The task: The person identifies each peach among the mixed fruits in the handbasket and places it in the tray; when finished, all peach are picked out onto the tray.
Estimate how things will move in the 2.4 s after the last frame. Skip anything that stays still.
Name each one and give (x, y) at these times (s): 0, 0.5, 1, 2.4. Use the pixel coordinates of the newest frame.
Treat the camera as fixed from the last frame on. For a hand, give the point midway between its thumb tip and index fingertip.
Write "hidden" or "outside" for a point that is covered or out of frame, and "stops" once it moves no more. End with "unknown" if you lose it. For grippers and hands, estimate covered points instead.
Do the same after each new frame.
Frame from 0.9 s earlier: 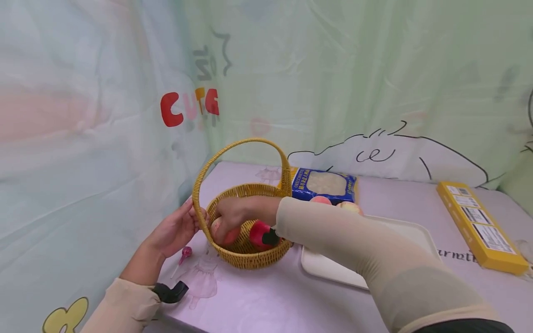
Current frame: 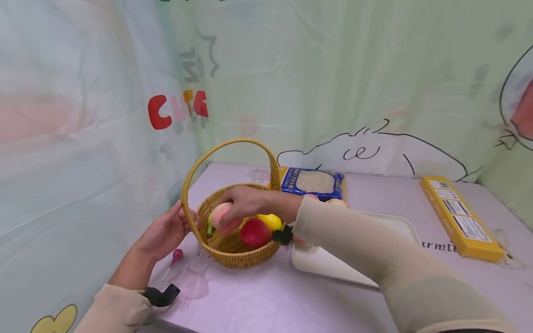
pink speckled peach: (226, 217) (236, 211) (257, 206) (313, 206)
right hand: (233, 219) (242, 209) (261, 204) (319, 205)

